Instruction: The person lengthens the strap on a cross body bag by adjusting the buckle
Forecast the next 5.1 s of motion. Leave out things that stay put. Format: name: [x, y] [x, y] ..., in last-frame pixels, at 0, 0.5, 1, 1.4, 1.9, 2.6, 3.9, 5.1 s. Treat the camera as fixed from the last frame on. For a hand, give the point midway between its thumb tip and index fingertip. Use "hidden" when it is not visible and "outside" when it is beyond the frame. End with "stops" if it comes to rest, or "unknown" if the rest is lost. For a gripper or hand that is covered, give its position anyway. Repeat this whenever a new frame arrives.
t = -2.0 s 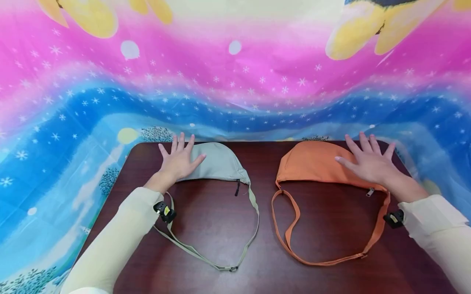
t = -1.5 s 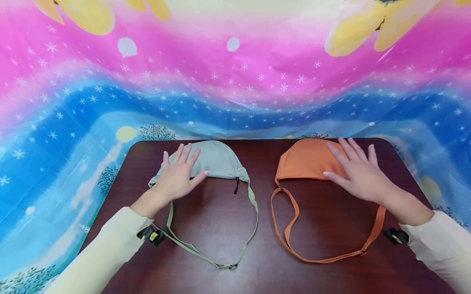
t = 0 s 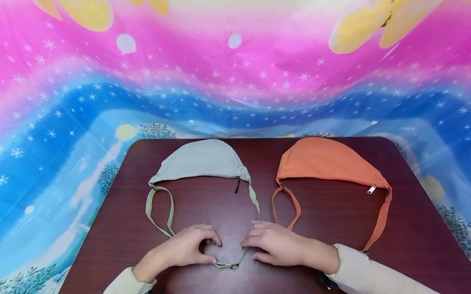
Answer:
left hand: [221, 256] [216, 267] [217, 249] [215, 226] [221, 209] [231, 197] [230, 192] [232, 190]
right hand: [249, 253] [252, 256] [251, 243] [249, 223] [241, 208] [241, 194] [242, 189] [242, 187]

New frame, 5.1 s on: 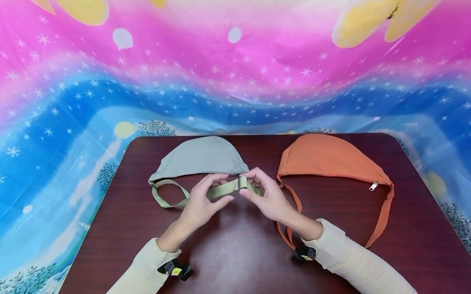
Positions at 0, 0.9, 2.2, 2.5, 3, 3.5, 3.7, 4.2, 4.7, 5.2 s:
left hand: [232, 188] [230, 189] [226, 187] [230, 188] [233, 185] [220, 188] [219, 189] [220, 185] stops
right hand: [243, 186] [245, 184] [243, 185] [241, 186] [240, 187] [240, 186] [239, 185] [232, 182] [231, 182] [224, 183]

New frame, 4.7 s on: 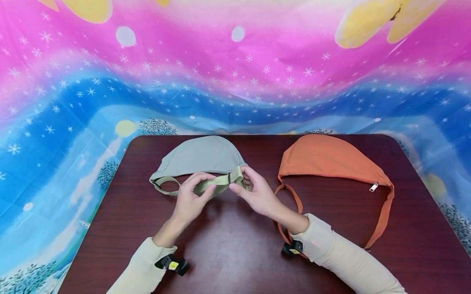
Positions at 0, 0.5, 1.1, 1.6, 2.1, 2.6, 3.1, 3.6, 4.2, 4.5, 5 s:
left hand: [217, 183] [219, 183] [218, 186] [207, 192] [211, 194] [212, 188] stops
right hand: [232, 181] [225, 182] [227, 186] [226, 185] [227, 184] [221, 183] [220, 181] [217, 182] [214, 183] [215, 183] [217, 172]

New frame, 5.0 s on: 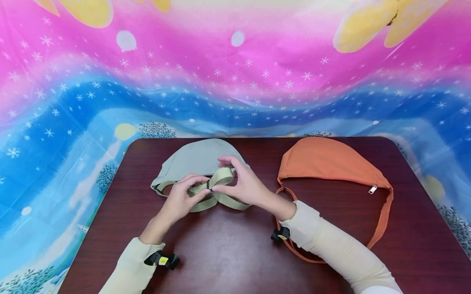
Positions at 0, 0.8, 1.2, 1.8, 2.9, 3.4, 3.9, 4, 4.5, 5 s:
left hand: [211, 187] [210, 189] [210, 189] [201, 191] [198, 189] stops
right hand: [217, 174] [211, 187] [213, 187] [220, 184] [223, 178] [215, 202] [215, 197] [215, 197] [223, 196] [238, 187]

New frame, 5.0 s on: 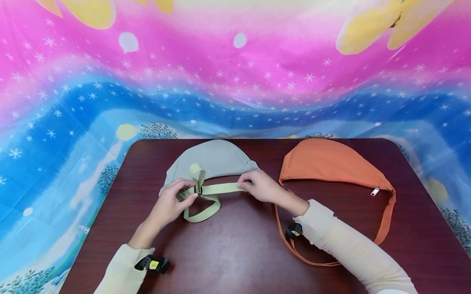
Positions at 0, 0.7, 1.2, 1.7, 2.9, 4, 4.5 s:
left hand: [197, 192] [201, 193] [185, 191] [178, 192] [172, 188] [190, 189] [196, 187]
right hand: [240, 188] [249, 188] [263, 178] [283, 170] [281, 167] [236, 225] [215, 192]

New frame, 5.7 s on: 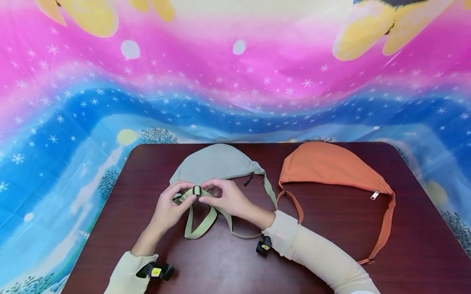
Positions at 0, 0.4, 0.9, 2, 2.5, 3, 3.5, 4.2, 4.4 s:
left hand: [197, 192] [196, 193] [193, 196] [187, 195] [190, 195] [187, 199] [189, 199] [185, 199] [184, 199]
right hand: [201, 195] [200, 194] [201, 192] [198, 194] [194, 194] stops

